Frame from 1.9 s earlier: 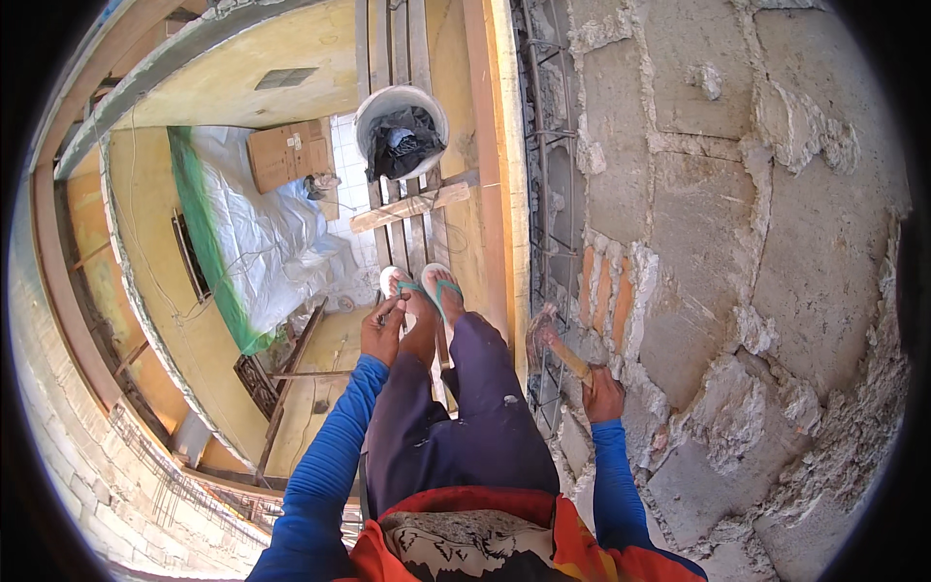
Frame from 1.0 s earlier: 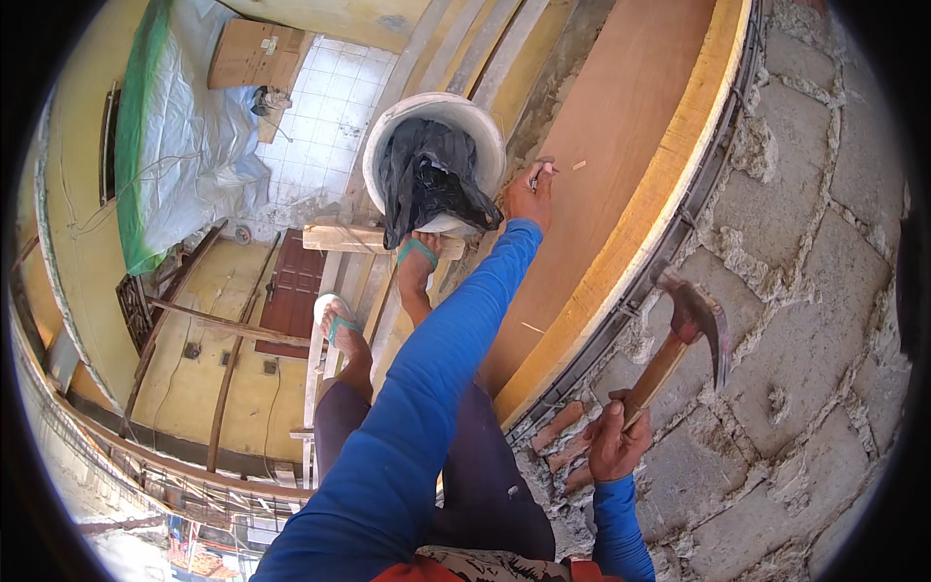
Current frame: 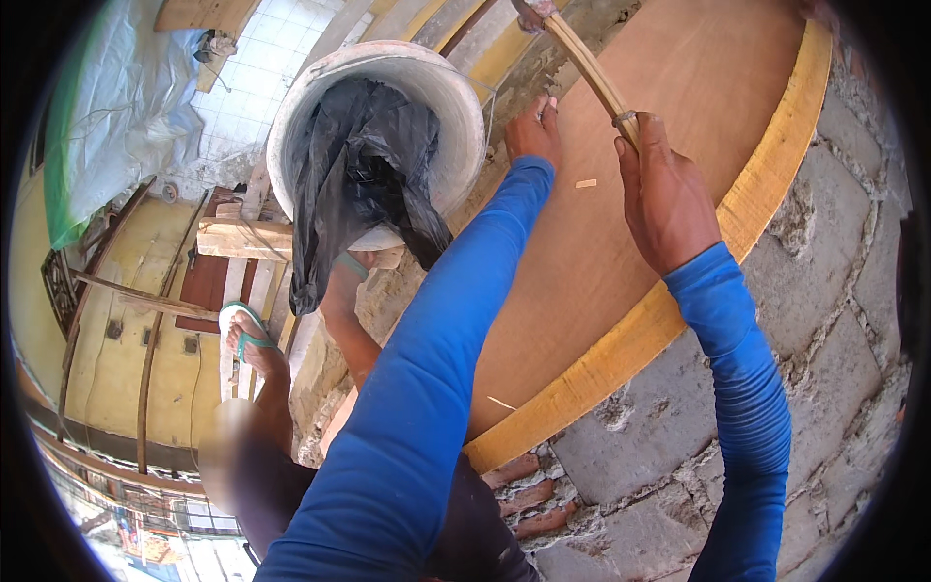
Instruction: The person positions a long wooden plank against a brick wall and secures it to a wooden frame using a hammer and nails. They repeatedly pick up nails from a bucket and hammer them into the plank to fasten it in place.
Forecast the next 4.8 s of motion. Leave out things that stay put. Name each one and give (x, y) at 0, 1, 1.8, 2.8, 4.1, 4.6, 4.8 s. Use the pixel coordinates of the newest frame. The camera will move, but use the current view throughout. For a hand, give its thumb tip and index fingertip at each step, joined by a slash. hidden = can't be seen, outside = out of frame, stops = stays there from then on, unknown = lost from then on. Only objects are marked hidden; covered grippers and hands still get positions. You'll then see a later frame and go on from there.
claw hammer with wooden handle: (579, 61) (571, 99) (571, 130) (582, 114) hidden outside (550, 123)
left hand: (553, 100)/(546, 100) (551, 443)/(528, 387) (551, 436)/(531, 369) (553, 437)/(535, 373) (551, 435)/(533, 373) (552, 434)/(533, 373) (556, 429)/(534, 365)
right hand: (620, 149)/(636, 147) (596, 161)/(615, 156) (587, 164)/(609, 160) (599, 152)/(622, 152) outside outside (576, 142)/(601, 152)

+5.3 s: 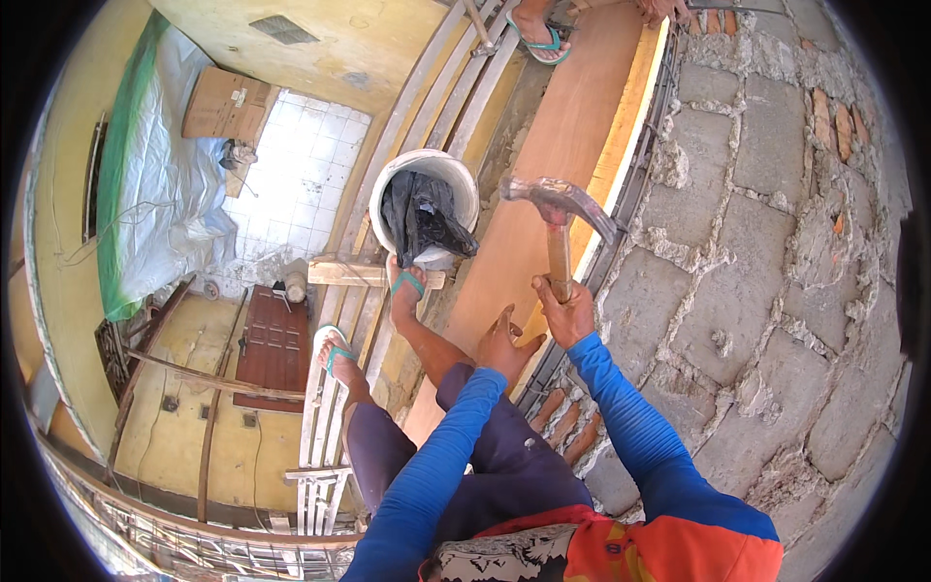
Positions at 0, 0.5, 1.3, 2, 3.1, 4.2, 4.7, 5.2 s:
claw hammer with wooden handle: (559, 236) (535, 286) (641, 354) (698, 347) (607, 94) (578, 32) (567, 25) (571, 27)
steel nail: hidden hidden hidden hidden hidden (554, 69) (564, 57) (568, 51)
left hand: (540, 341)/(509, 305) (512, 364)/(494, 309) (471, 494)/(458, 483) (265, 490)/(257, 481) (350, 261)/(364, 267) (556, 67)/(556, 69) (565, 55)/(563, 56) (568, 50)/(566, 49)
right hand: (536, 285)/(538, 288) (526, 369)/(518, 352) (627, 426)/(621, 409) (708, 386)/(711, 379) (632, 123)/(635, 120) (609, 47)/(610, 44) (597, 37)/(594, 30) (602, 36)/(599, 29)

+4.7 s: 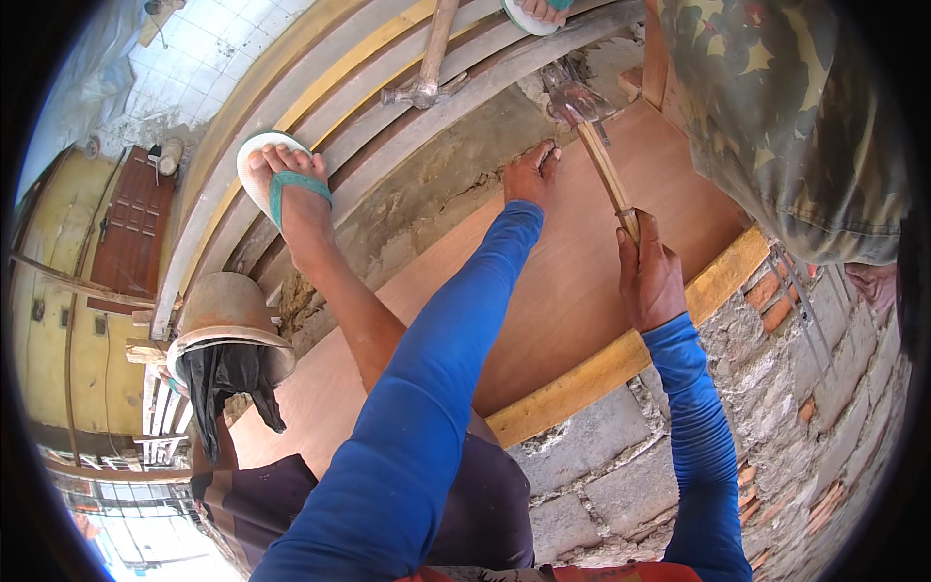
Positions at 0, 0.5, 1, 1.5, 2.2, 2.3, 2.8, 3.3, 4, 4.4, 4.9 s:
claw hammer with wooden handle: (599, 157) (605, 154) (655, 113) (606, 164) (683, 68) (730, 92) (645, 141) (603, 191) (603, 96) (592, 156) (473, 268)
left hand: (556, 153)/(554, 147) (569, 147)/(566, 138) (567, 150)/(564, 143) (545, 177)/(543, 158) (555, 416)/(533, 336) (556, 414)/(533, 331) (555, 414)/(535, 331) (552, 429)/(536, 347) (553, 413)/(531, 337) (545, 419)/(514, 346) (232, 543)/(229, 527)
right hand: (623, 236)/(633, 213) (633, 228)/(641, 207) (653, 204)/(669, 184) (631, 234)/(643, 222) (650, 169)/(665, 153) (658, 169)/(679, 156) (618, 202)/(627, 205) (607, 240)/(624, 244) (601, 180)/(620, 183) (592, 218)/(609, 214) (526, 351)/(562, 299)

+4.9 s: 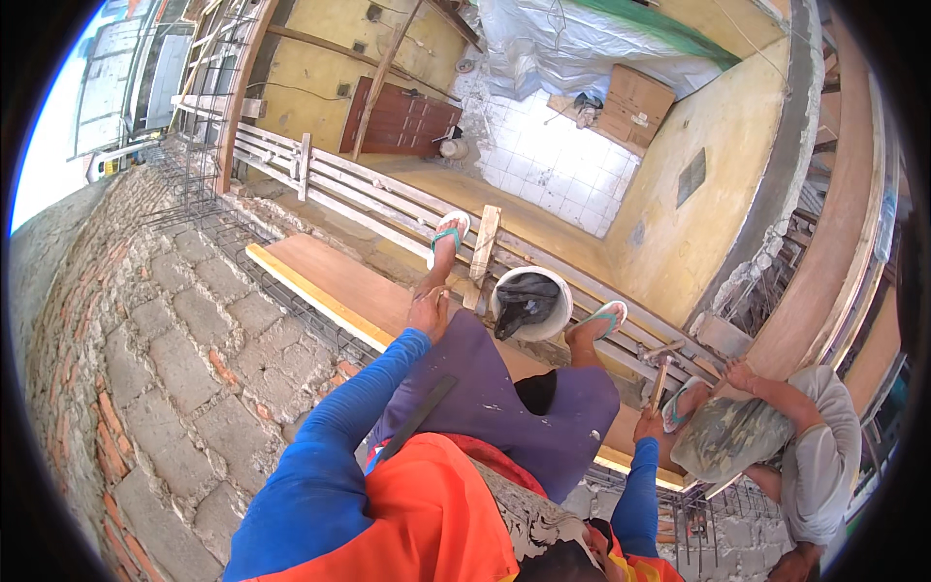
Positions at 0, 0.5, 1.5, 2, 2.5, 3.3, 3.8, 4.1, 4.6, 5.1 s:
claw hammer with wooden handle: (659, 381) (650, 379) (635, 299) (474, 284) (420, 278) (327, 323) (300, 297) (303, 306) (260, 286) (235, 310)
left hand: (444, 293)/(442, 291) (340, 347)/(342, 350) (301, 370)/(304, 368) (275, 297)/(280, 294) (267, 226)/(274, 224) (243, 132)/(252, 129) (254, 125)/(261, 127) (256, 127)/(265, 129) (250, 97)/(259, 98) (263, 113)/(269, 115)
right hand: (649, 404)/(652, 410) (606, 405)/(610, 406) (618, 302)/(661, 313) (454, 301)/(481, 309) (408, 294)/(429, 301) (310, 315)/(314, 327) (288, 294)/(294, 301) (290, 301)/(296, 305) (250, 283)/(253, 284) (226, 306)/(229, 315)

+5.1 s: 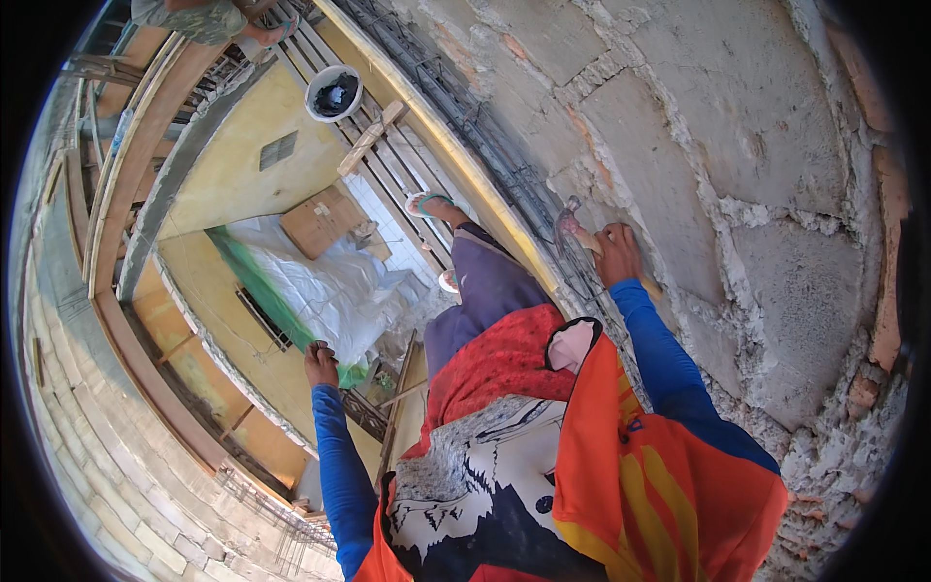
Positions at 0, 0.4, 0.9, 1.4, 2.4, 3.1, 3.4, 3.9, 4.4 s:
claw hammer with wooden handle: (585, 237) (585, 232) (583, 229) (581, 225) (593, 228) (595, 244) (598, 246) (479, 228) (494, 227)
left hand: (322, 351)/(325, 346) (316, 351)/(322, 352) (315, 353)/(321, 354) (377, 414)/(372, 411) (424, 360)/(426, 356) (512, 270)/(514, 265) (525, 262)/(529, 263) (543, 254)/(543, 250) (542, 250)/(544, 247)
right hand: (598, 254)/(598, 239) (598, 251)/(598, 233) (597, 249)/(599, 230) (596, 248)/(597, 232) (606, 244)/(605, 228) (607, 258)/(603, 244) (588, 265)/(589, 255) (493, 226)/(491, 216) (507, 222)/(507, 216)

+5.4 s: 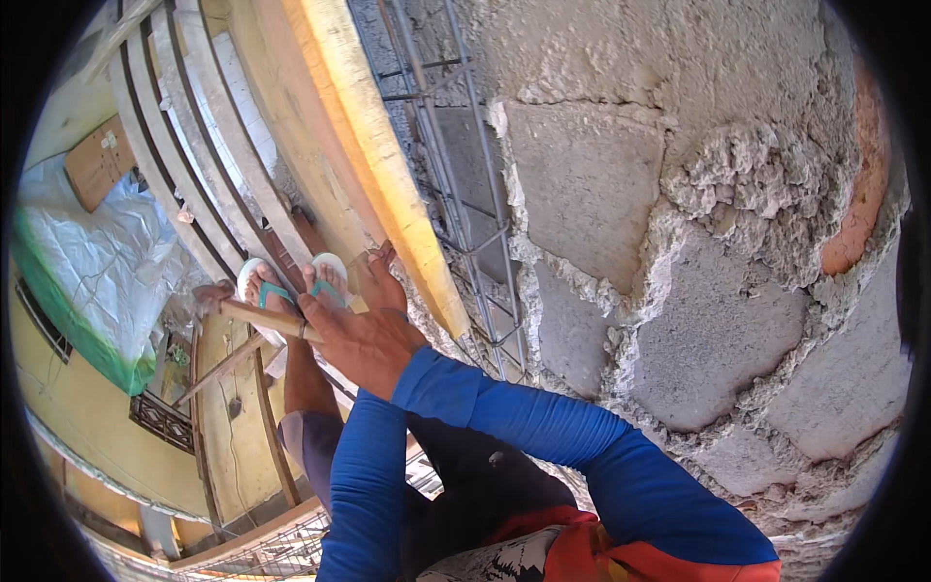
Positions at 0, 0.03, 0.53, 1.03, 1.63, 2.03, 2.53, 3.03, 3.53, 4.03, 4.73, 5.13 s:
claw hammer with wooden handle: (255, 314) (258, 317) (336, 351) (322, 366) (294, 344) (288, 350) (302, 341) (318, 343) (399, 315) (442, 237) (406, 232) (349, 252)
left hand: (373, 255)/(383, 246) (369, 255)/(378, 250) (310, 264)/(319, 261) (313, 248)/(322, 246) (312, 249)/(321, 248) (285, 263)/(294, 261) (280, 263)/(288, 259) (321, 214)/(330, 212) (347, 199)/(354, 198) (345, 217)/(351, 209) (346, 224)/(350, 216) (367, 222)/(368, 218)
right hand: (334, 335)/(318, 297) (341, 344)/(327, 307) (413, 354)/(409, 330) (402, 354)/(397, 341) (380, 362)/(379, 343) (366, 367)/(368, 346) (375, 356)/(374, 336) (381, 354)/(384, 334) (412, 341)/(411, 328) (435, 315)/(439, 300) (423, 306)/(437, 300) (390, 324)/(395, 305)

